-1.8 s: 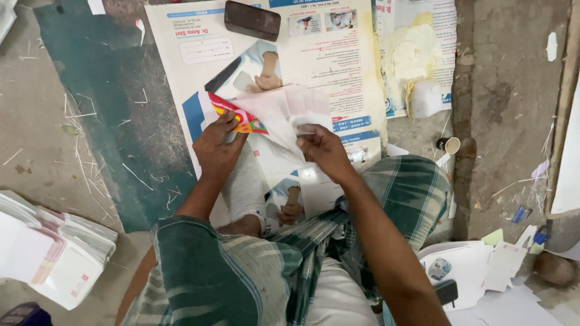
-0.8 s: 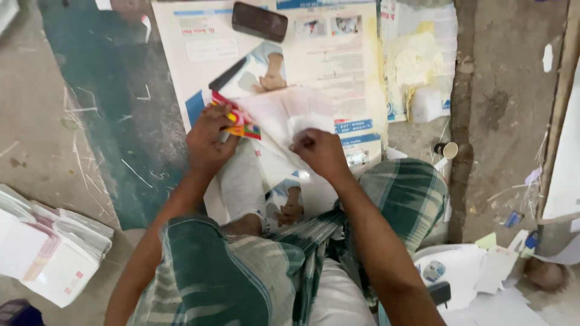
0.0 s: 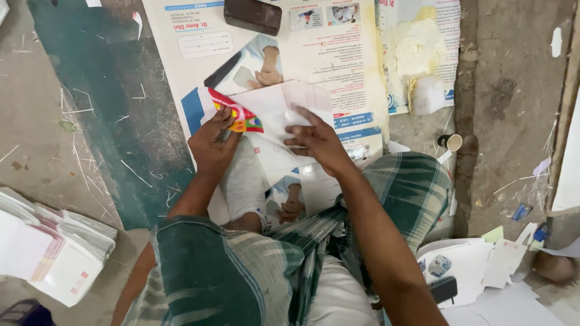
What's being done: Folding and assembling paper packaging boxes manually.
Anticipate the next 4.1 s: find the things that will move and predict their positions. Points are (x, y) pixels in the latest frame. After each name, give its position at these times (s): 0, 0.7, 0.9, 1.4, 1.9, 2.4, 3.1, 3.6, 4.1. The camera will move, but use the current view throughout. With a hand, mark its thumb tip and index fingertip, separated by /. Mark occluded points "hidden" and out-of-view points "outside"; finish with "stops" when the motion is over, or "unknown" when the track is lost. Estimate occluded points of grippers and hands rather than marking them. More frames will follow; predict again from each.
right hand: (290, 137)/(290, 119) (295, 135)/(287, 126) (306, 122)/(297, 117) (298, 135)/(295, 116) (291, 143)/(292, 136) (302, 132)/(296, 118) (291, 135)/(288, 124) (285, 141)/(281, 126) (284, 142)/(286, 132)

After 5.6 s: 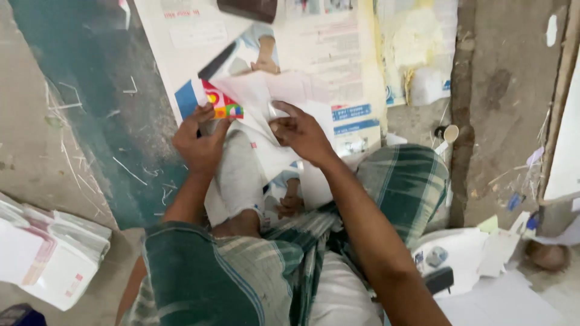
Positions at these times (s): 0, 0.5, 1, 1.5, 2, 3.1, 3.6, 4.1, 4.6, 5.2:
left hand: (232, 117)/(214, 112) (230, 120)/(213, 115) (217, 126)/(208, 121) (226, 119)/(215, 112) (225, 119)/(214, 115) (224, 111)/(210, 107) (220, 116)/(206, 113) (221, 115)/(207, 112) (220, 121)/(203, 120) (255, 137)/(243, 97)
right hand: (277, 128)/(271, 114) (277, 130)/(277, 104) (274, 134)/(277, 128) (281, 126)/(279, 119) (276, 137)/(278, 126) (278, 121)/(275, 103) (275, 130)/(278, 122) (274, 121)/(272, 108) (271, 134)/(274, 128) (269, 132)/(273, 127)

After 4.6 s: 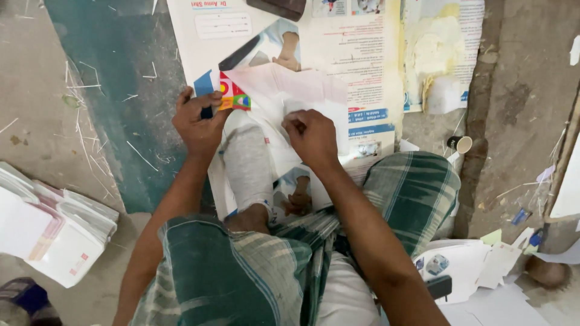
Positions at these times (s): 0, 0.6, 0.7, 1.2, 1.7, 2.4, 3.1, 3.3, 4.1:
stack of white box blanks with colorful print: (281, 109) (279, 107) (282, 108) (278, 106) (272, 110) (271, 96) (305, 111) (303, 118) (273, 116)
left hand: (232, 105)/(215, 103) (267, 125)/(259, 83) (266, 122)/(263, 80) (266, 127)/(271, 103) (273, 130)/(272, 101) (271, 152)/(271, 132) (261, 115)/(271, 103) (273, 117)/(269, 113) (243, 121)/(237, 105)
right hand: (283, 123)/(286, 117) (281, 121)/(285, 116) (283, 122)/(283, 102) (277, 128)/(286, 100) (278, 135)/(298, 115) (328, 133)/(352, 112) (314, 125)/(317, 108) (319, 120)/(317, 103) (303, 104)/(316, 102)

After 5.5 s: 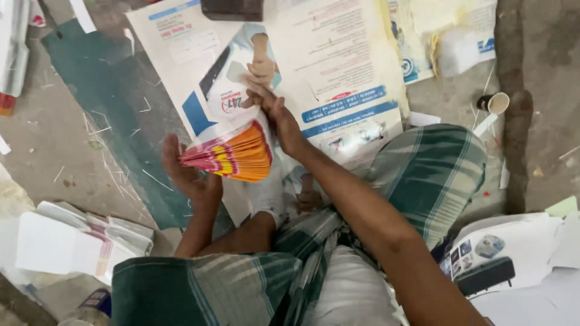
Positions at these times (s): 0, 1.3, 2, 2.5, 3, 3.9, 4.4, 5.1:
stack of white box blanks with colorful print: (231, 149) (232, 108) (245, 128) (240, 125) (234, 130) (240, 121) (237, 121) (234, 133)
left hand: (218, 156)/(169, 143) (233, 127)/(221, 117) (261, 149)/(224, 116) (255, 150)/(226, 116) (258, 147)/(225, 117) (208, 137)/(207, 126) (221, 124)/(217, 108) (234, 161)/(207, 125)
right hand: (279, 109)/(245, 91) (234, 111)/(256, 67) (272, 150)/(268, 142) (271, 156)/(269, 150) (268, 154)/(262, 147) (273, 132)/(285, 87) (281, 121)/(285, 116) (292, 87)/(262, 84)

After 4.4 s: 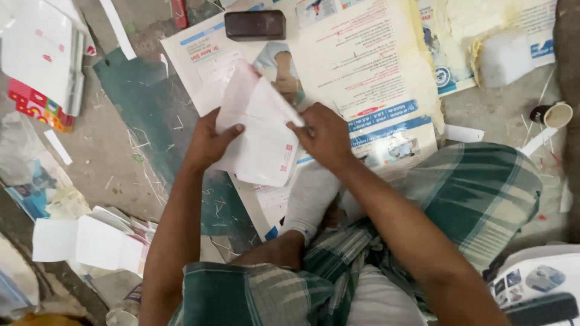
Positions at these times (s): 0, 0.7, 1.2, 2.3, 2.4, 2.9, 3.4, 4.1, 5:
stack of white box blanks with colorful print: (258, 125) (254, 139) (257, 170) (263, 124) (278, 120) (290, 122) (302, 130) (303, 119) (317, 119)
left hand: (243, 130)/(239, 113) (255, 168)/(226, 135) (255, 174)/(217, 153) (242, 128)/(237, 124) (262, 121)/(255, 111) (267, 124)/(265, 114) (303, 141)/(319, 87) (286, 122)/(261, 94) (306, 148)/(306, 116)
right hand: (302, 122)/(306, 117) (311, 86)/(281, 85) (300, 113)/(270, 126) (306, 147)/(328, 83) (307, 125)/(309, 94) (305, 123)/(321, 87) (311, 124)/(320, 109) (321, 116)/(321, 112) (337, 121)/(347, 108)

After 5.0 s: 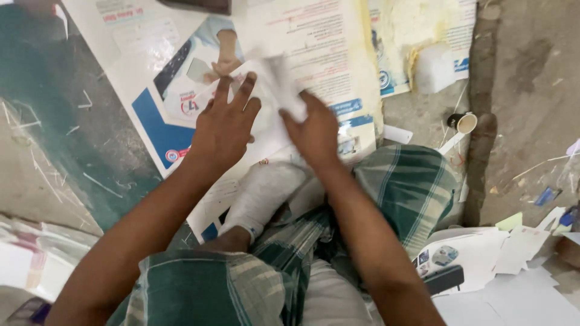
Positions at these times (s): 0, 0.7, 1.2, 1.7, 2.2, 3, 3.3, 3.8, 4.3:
stack of white box blanks with colorful print: (263, 110) (286, 104) (298, 96) (305, 94) (298, 98) (292, 105) stops
white glue applicator block: (433, 68) (433, 68) (433, 68) (448, 21) (346, 43) (302, 81) (303, 76) (356, 65) (338, 73)
left hand: (249, 141)/(252, 106) (255, 142)/(280, 103) (263, 137)/(294, 97) (269, 127)/(288, 84) (294, 115)/(281, 83) (301, 127)/(273, 57) (299, 126)/(272, 54) (295, 122)/(266, 57) (294, 126)/(266, 54)
right hand: (283, 115)/(294, 102) (324, 111)/(324, 120) (338, 103)/(354, 112) (432, 42)/(458, 24) (346, 88)/(367, 63) (311, 108)/(328, 83) (316, 99)/(334, 76) (358, 88)/(379, 68) (343, 88)/(364, 64)

